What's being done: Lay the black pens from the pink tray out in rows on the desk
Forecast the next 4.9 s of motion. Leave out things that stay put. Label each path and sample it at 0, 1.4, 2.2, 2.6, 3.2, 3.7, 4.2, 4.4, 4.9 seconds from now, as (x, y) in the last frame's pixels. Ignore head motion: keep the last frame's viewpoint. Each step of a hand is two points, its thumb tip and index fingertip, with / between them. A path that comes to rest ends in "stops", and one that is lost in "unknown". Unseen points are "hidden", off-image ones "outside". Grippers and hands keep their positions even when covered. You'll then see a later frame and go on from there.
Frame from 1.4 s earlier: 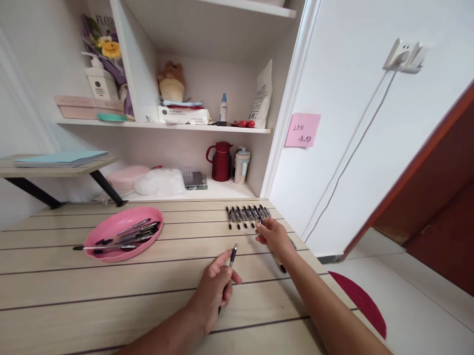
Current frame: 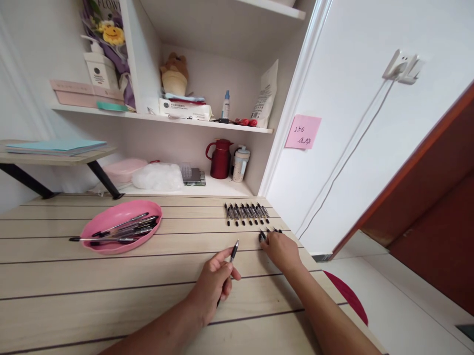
black pen: (227, 271) (228, 278) (229, 277) (228, 276) (228, 276) (231, 275) (259, 251) (261, 248) (264, 250)
small silver pen tip cone: (238, 243) (238, 244) (251, 228) (273, 242) (269, 250) hidden hidden hidden hidden
left hand: (235, 264)/(234, 250) (235, 261)/(238, 261) (236, 263)/(239, 262) (234, 262)/(239, 261) (234, 263)/(239, 261) (238, 263)/(238, 259) (261, 244)/(257, 240) stops
right hand: (266, 244)/(269, 246) (241, 240)/(236, 246) (257, 226)/(254, 226) (273, 245)/(272, 244) (272, 252)/(272, 256) (288, 246)/(288, 251) (291, 246)/(289, 251) stops

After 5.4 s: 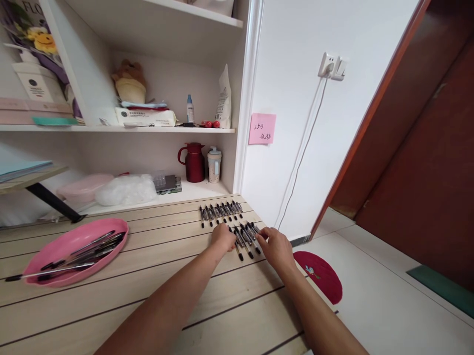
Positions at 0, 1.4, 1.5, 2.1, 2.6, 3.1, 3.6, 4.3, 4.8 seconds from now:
black pen: hidden hidden hidden hidden (115, 236) (191, 264) (187, 277) (188, 279) (189, 281)
clear and black pen cap: hidden hidden hidden hidden (137, 227) (200, 244) (200, 247) (233, 222) (227, 237)
left hand: (235, 241)/(233, 235) (86, 245)/(91, 242) (75, 252)/(82, 252) (74, 258)/(72, 265) (111, 245)/(107, 246) (198, 263)/(198, 265) (194, 265)/(204, 262) (194, 267)/(202, 261) (196, 270)/(204, 261)
right hand: (259, 235)/(260, 240) (216, 269)/(219, 275) (199, 283)/(202, 286) (180, 280)/(185, 286) (184, 266)/(186, 277) (198, 241)/(200, 247) (198, 241)/(201, 251) (229, 227)/(233, 224) (227, 244)/(231, 238)

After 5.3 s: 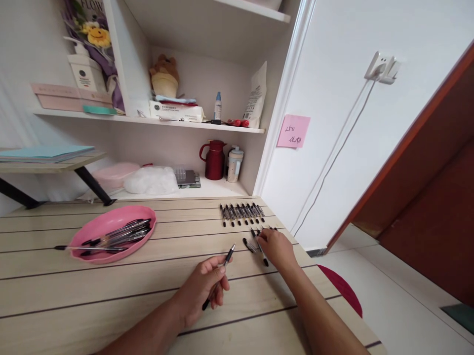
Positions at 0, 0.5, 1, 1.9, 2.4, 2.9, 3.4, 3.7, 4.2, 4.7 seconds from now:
small silver pen tip cone: (233, 247) (234, 247) (234, 247) (231, 246) (232, 246) (232, 246) (233, 245) (242, 230) (263, 244) (260, 253)
right hand: (260, 238)/(261, 243) (253, 245)/(258, 249) (256, 243)/(260, 248) (233, 241)/(231, 248) (234, 240)/(232, 247) (234, 241)/(231, 247) (235, 241)/(232, 246) (246, 231)/(244, 230) (266, 247)/(262, 249) (261, 256)/(265, 261)

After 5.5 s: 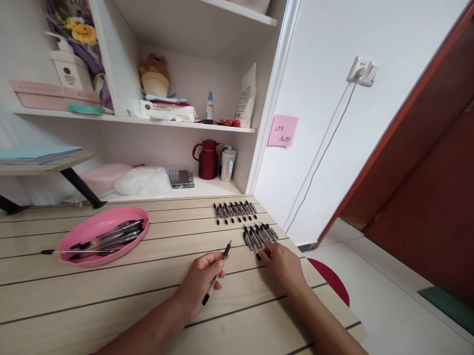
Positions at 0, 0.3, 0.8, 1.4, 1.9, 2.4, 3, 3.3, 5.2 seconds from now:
black pen: (216, 273) (235, 262) (241, 243) stops
left hand: (226, 263)/(229, 259) (237, 251)/(238, 252) (241, 238)/(238, 234) (243, 239)/(241, 237) (244, 237)/(241, 235) (241, 239)/(239, 234) (243, 240)/(240, 234) (242, 240)/(239, 234) (109, 246)/(107, 248)
right hand: (264, 251)/(268, 259) (259, 254)/(265, 260) (261, 255)/(264, 260) (270, 244)/(272, 254) (272, 244)/(273, 254) (271, 244)/(272, 254) (271, 244)/(272, 254) (271, 245)/(271, 254) (263, 248)/(266, 257)

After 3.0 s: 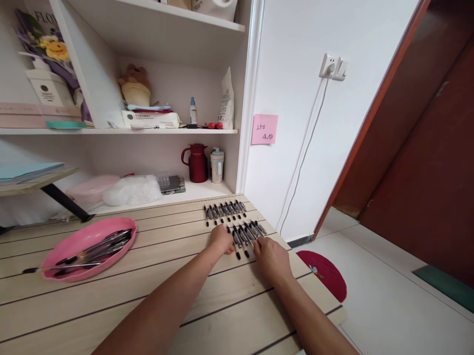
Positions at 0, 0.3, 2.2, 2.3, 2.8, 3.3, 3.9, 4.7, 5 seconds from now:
black pen: hidden hidden hidden hidden (193, 273) (198, 280) (196, 282) (199, 289) (196, 287)
clear and black pen cap: hidden hidden hidden hidden (202, 244) (207, 251) (204, 250) (224, 230) (231, 221)
left hand: (232, 240)/(229, 234) (230, 240)/(228, 235) (95, 259)/(92, 262) (90, 260)/(89, 261) (203, 274)/(199, 264) (206, 269)/(208, 283) (205, 269)/(207, 279) (205, 273)/(213, 269) (202, 270)/(209, 265)
right hand: (256, 241)/(258, 251) (256, 242)/(258, 251) (249, 246)/(253, 255) (249, 246)/(253, 255) (202, 245)/(204, 256) (205, 248)/(209, 261) (205, 249)/(206, 261) (224, 229)/(221, 228) (228, 227)/(229, 224)

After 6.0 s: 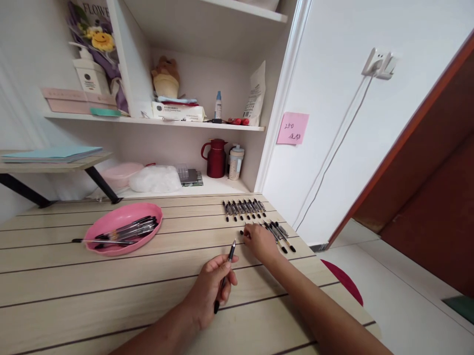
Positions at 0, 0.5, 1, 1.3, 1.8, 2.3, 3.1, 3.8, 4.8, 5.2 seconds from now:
small silver pen tip cone: (234, 243) (235, 243) (235, 243) (235, 242) (233, 243) (233, 241) (231, 240) (230, 239) (256, 238) (255, 245)
right hand: (248, 235)/(248, 236) (260, 227)/(258, 230) (247, 235)/(249, 236) (250, 236)/(251, 235) (230, 236)/(235, 247) (234, 234)/(233, 245) (234, 236)/(231, 242) (232, 237)/(228, 241) (259, 240)/(254, 239) (258, 246)/(256, 249)

